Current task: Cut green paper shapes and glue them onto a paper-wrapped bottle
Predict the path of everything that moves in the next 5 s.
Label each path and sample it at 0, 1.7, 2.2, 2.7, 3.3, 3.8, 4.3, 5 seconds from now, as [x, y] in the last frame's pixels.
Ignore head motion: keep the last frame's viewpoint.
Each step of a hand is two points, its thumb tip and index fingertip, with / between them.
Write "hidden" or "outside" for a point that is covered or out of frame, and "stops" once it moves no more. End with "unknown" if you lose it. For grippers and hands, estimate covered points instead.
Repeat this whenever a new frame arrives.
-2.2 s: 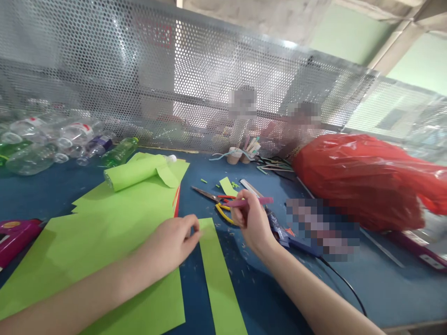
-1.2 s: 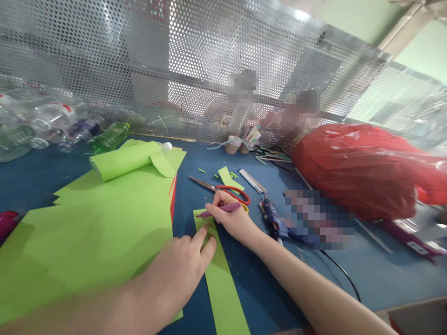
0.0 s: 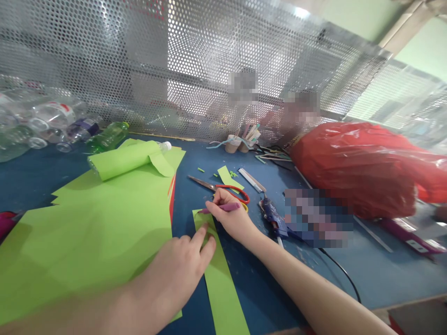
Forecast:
purple pen: [221, 208] [230, 206] [239, 196] [237, 196] [250, 197] [244, 192] [237, 201] [222, 207]
long green paper strip: [220, 276] [220, 276] [220, 276] [232, 236] [219, 223] [226, 263] [220, 277] [221, 279]
left hand: [185, 256]/[212, 237] [180, 256]/[210, 239] [183, 256]/[211, 239] [206, 219]/[209, 210] [192, 182]/[200, 192] [221, 239]/[199, 273] [211, 258]/[213, 247] [208, 255]/[213, 242]
right hand: [206, 201]/[217, 207] [220, 202]/[229, 205] [227, 180]/[227, 190] [220, 187]/[225, 196] [231, 209]/[232, 197] [224, 194]/[228, 189] [221, 187]/[215, 196] [206, 199]/[217, 207]

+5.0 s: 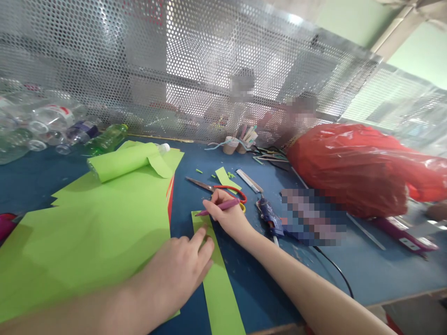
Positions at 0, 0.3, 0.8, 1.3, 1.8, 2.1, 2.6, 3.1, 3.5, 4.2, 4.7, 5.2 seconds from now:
purple pen: [219, 207] [217, 211] [216, 210] [217, 211] [218, 209] [220, 208] [224, 206] [227, 207] [227, 207] [243, 195] [230, 205] [213, 203]
left hand: [205, 254]/[211, 242] [207, 256]/[210, 242] [205, 255]/[209, 242] [203, 256]/[209, 242] [205, 257]/[209, 242] [204, 256]/[211, 241] [204, 255]/[210, 242] [205, 256]/[209, 245] [205, 256]/[208, 246] [204, 223]/[205, 215] [194, 209]/[197, 203] [196, 208]/[194, 202]
right hand: [203, 199]/[214, 207] [201, 202]/[213, 209] [201, 203]/[212, 209] [200, 205]/[211, 211] [204, 202]/[213, 209] [207, 200]/[216, 208] [212, 202]/[220, 208] [215, 205]/[226, 208] [216, 205]/[227, 208] [231, 179]/[234, 193] [225, 188]/[230, 202] [223, 183]/[217, 198]

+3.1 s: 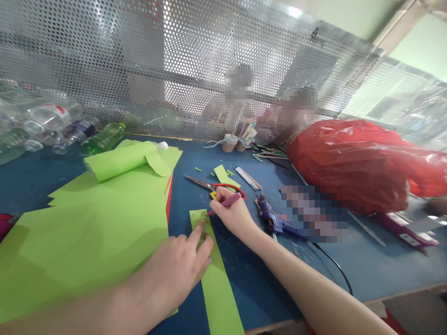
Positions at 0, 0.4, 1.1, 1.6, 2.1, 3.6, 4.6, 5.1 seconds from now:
purple pen: [225, 205] [225, 205] [241, 193] [227, 203] [210, 201] hidden hidden [244, 183]
long green paper strip: [217, 276] [217, 276] [215, 275] [213, 269] [213, 269] [213, 269] [161, 238] [177, 216]
left hand: [204, 254]/[208, 243] [203, 254]/[207, 244] [202, 221]/[203, 213] [192, 207]/[195, 201] [194, 206]/[192, 200] [201, 231]/[193, 208] [183, 183]/[186, 182] [199, 159]/[198, 165]
right hand: [213, 203]/[224, 206] [214, 204]/[225, 206] [229, 176]/[232, 191] [222, 186]/[228, 200] [221, 180]/[215, 196] [241, 183]/[234, 180] [218, 189]/[219, 191] unknown

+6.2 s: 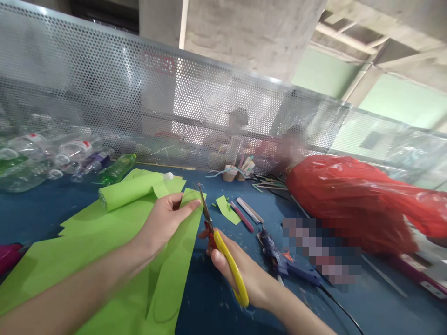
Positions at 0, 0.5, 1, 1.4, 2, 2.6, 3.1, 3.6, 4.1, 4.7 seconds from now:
long green paper strip: [176, 261] [175, 261] [187, 262] [186, 259] [179, 263] [177, 265] [178, 260] [183, 259] [184, 259] [192, 263]
left hand: [203, 200]/[199, 207] [204, 201]/[200, 208] [207, 206]/[205, 206] stops
right hand: [212, 250]/[201, 244] [214, 249]/[204, 247] [215, 246]/[209, 251] [216, 247]/[209, 251] [215, 248]/[206, 247] [217, 247]/[211, 252] [218, 247]/[214, 253] [218, 245]/[216, 253] stops

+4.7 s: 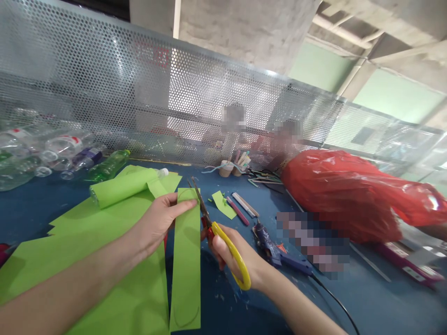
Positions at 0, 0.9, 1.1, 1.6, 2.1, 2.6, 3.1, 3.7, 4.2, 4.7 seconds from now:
long green paper strip: [186, 258] [186, 257] [183, 255] [178, 251] [174, 248] [167, 241] [176, 236] [193, 190] [205, 181] [196, 179]
red and yellow scissors: [214, 232] [214, 231] [214, 230] [216, 228] [216, 227] [217, 226] [218, 223] [230, 221] [229, 226] [228, 227]
left hand: [200, 202]/[201, 201] [199, 201]/[200, 201] [199, 201]/[199, 201] [198, 197]/[201, 195] [198, 196]/[200, 194] [196, 195]/[197, 196] [195, 200]/[188, 203] [205, 209]/[205, 204] [204, 213]/[209, 204] [200, 195]/[207, 187]
right hand: [212, 237]/[211, 248] [211, 236]/[209, 248] [212, 234]/[210, 247] [212, 231]/[211, 244] [213, 228]/[211, 244] [213, 227]/[212, 243] [215, 223]/[213, 239] [234, 229]/[216, 232] [234, 234]/[213, 235] [235, 232]/[221, 244]

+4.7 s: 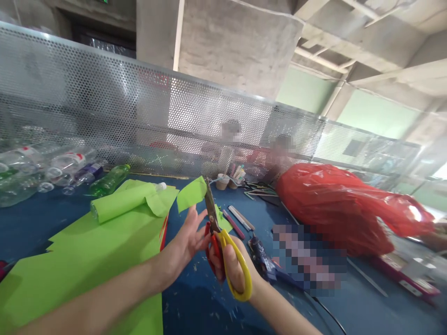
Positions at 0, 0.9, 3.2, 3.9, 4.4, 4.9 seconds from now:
long green paper strip: [191, 194] [166, 193] [183, 221] [183, 222] [185, 226] [189, 229]
left hand: [194, 209]/[201, 201] [207, 193]/[203, 191] [211, 194]/[208, 199] [210, 195]/[208, 200] [211, 196]/[212, 197] [211, 198]/[209, 201]
right hand: [224, 243]/[214, 257] [229, 242]/[207, 244] unknown

